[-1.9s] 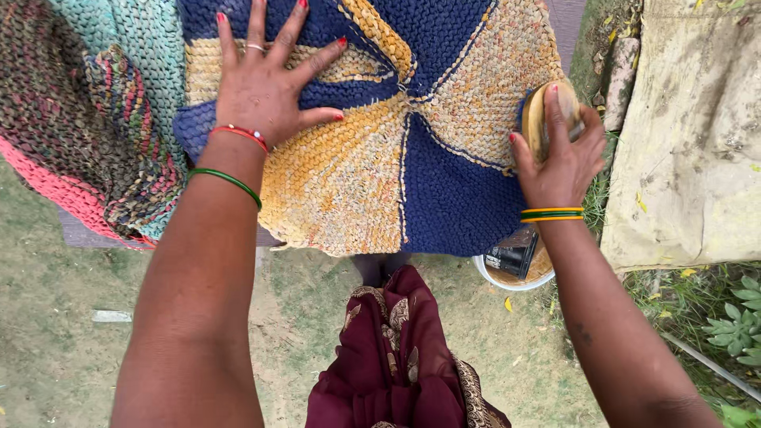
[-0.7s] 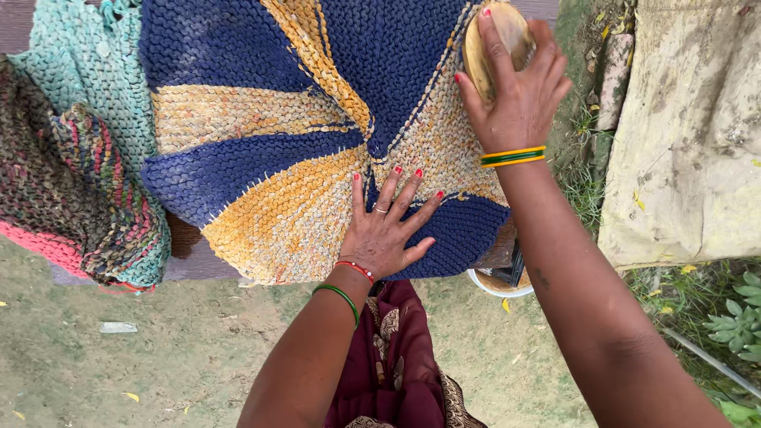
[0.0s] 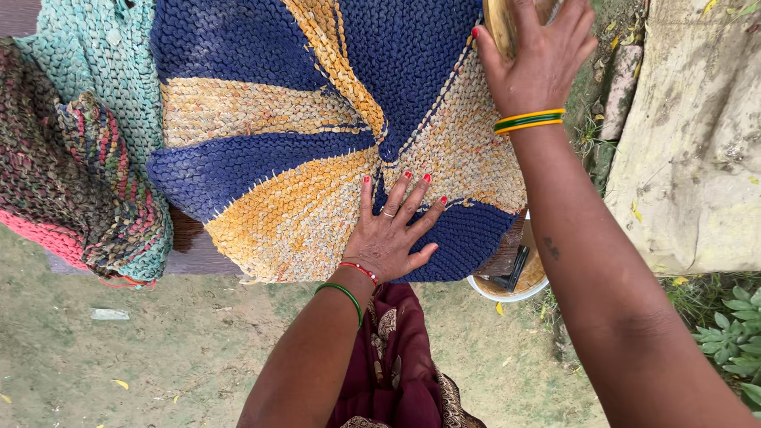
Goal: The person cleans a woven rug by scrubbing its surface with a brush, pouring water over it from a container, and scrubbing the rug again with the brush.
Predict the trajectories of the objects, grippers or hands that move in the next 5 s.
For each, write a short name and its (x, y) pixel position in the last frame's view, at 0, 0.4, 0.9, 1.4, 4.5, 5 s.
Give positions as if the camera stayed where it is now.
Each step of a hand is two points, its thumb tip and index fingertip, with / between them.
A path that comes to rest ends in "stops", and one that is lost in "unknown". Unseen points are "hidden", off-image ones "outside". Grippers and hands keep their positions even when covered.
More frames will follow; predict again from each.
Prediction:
round blue and yellow woven rug: (378, 143) (378, 143) (378, 143) (378, 143) (378, 143) (378, 163)
oval wooden scrub brush: (518, 17) (457, 123) (503, 17) (442, 147) hidden (540, 131)
left hand: (436, 248)/(442, 202) (435, 247)/(442, 200) (437, 245)/(442, 199) (435, 248)/(435, 211) (330, 200)/(290, 168) (309, 178)/(282, 120)
right hand: (487, 43)/outside (424, 154)/(437, 101) (467, 31)/outside (415, 174)/(414, 128) unknown

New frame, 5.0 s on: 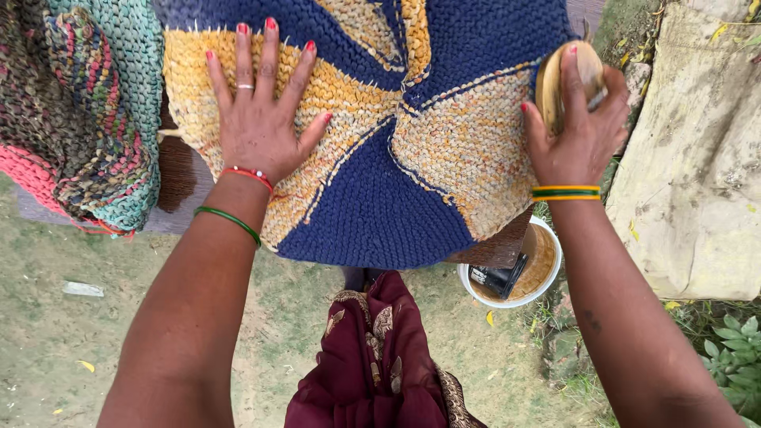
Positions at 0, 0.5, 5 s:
round blue and yellow woven rug: (400, 105) (380, 81) (380, 81)
left hand: (327, 112)/(307, 45) (337, 144)/(301, 94) (446, 167)/(452, 116)

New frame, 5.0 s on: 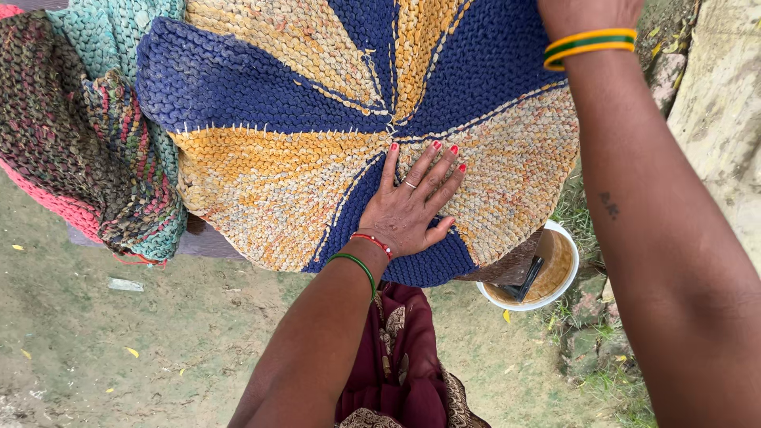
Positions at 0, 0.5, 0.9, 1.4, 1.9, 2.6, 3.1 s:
oval wooden scrub brush: hidden (550, 41) (562, 35) (577, 27) (590, 148) (520, 108) outside
left hand: (453, 219)/(460, 170) (452, 215)/(462, 166) (452, 217)/(463, 166) (334, 166)/(302, 123) (355, 160)/(349, 103) (476, 223)/(492, 180) (477, 219)/(497, 171)

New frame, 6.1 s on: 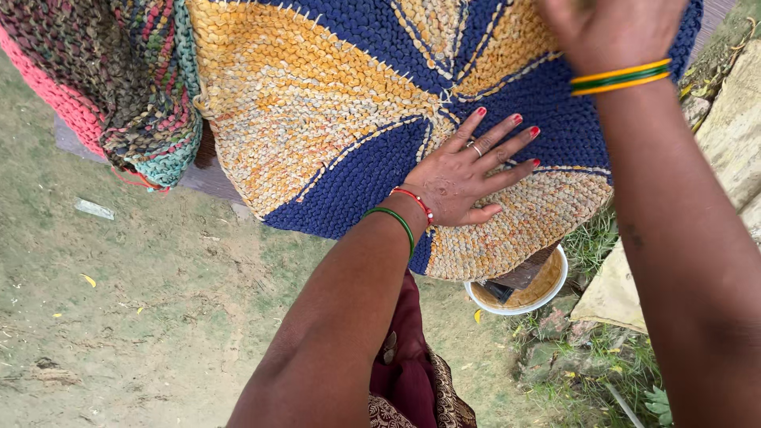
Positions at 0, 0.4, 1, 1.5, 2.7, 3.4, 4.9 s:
round blue and yellow woven rug: (444, 100) (444, 100) (445, 94) (483, 117) stops
oval wooden scrub brush: hidden hidden (610, 37) (621, 153) outside stops
black plastic container: (495, 291) (495, 291) (495, 291) (495, 291) (495, 291) (523, 269) (577, 214)
left hand: (499, 211)/(536, 164) (508, 213)/(538, 163) (365, 175)/(377, 123) (486, 207)/(511, 153) (494, 236)/(525, 188) (486, 239)/(516, 191) (500, 289)/(529, 247)

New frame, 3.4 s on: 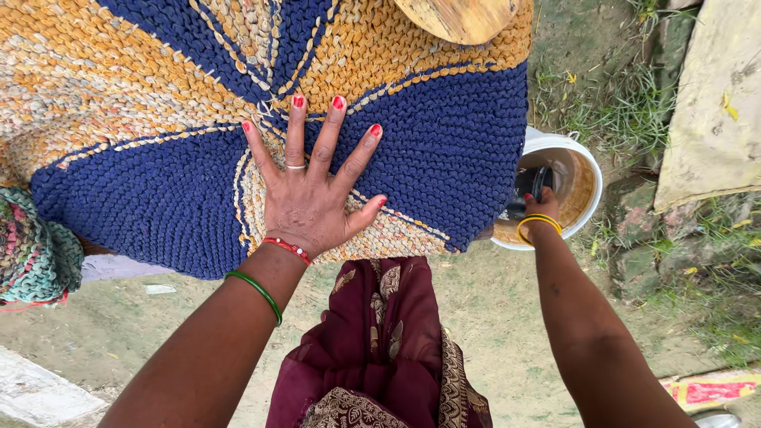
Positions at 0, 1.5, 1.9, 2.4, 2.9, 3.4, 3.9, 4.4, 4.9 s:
oval wooden scrub brush: (458, 7) (458, 7) (458, 7) (458, 7) (458, 7) (458, 7) (458, 7) outside outside
black plastic container: (528, 193) (296, 161) (199, 129) (86, 35) (55, 161) (137, 171) stops
left hand: (383, 199)/(379, 132) (251, 299)/(223, 242) (215, 259)/(200, 222) (156, 190)/(175, 185) (130, 258)/(97, 215) (277, 64)/(285, 78) unknown
right hand: (525, 192)/(533, 187) (374, 264)/(333, 260) outside outside outside outside outside outside outside

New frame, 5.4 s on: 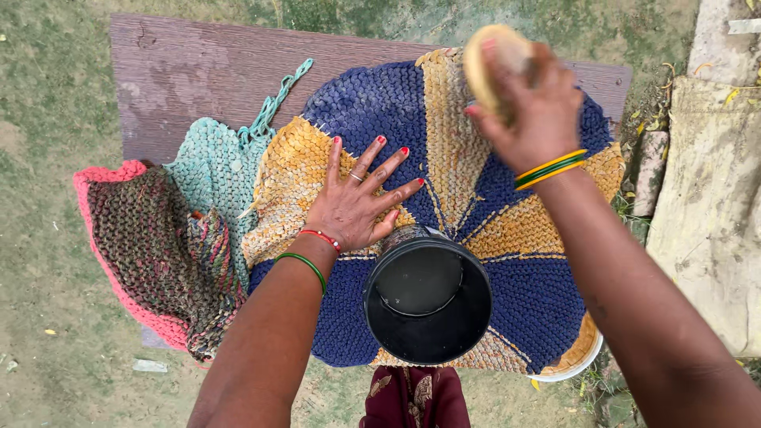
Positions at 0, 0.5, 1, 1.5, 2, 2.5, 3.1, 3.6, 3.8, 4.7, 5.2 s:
oval wooden scrub brush: (502, 74) (473, 129) (455, 125) (455, 125) (455, 125) (480, 126) (511, 144) (579, 187) (636, 88) (614, 53) (542, 159)
black plastic container: (427, 295) (427, 295) (417, 290) (220, 76) (200, 55) stops
left hand: (398, 217)/(421, 184) (393, 215)/(416, 183) (392, 210)/(414, 179) (377, 208)/(399, 178) (377, 210)/(400, 179) (395, 219)/(424, 188) (509, 250)/(476, 193) (516, 266)/(500, 210) (516, 265)/(502, 210) (522, 257)/(505, 204) (523, 250)/(503, 195)
right hand: (468, 120)/(479, 56) (454, 173)/(451, 112) (422, 244)/(398, 220) (235, 33)/(228, 12) (279, 30)/(279, 1) (454, 158)/(492, 86) (480, 173)/(497, 111) (542, 201)/(560, 156) (580, 115)/(618, 56) (566, 80)/(600, 25) (504, 185)/(517, 136)

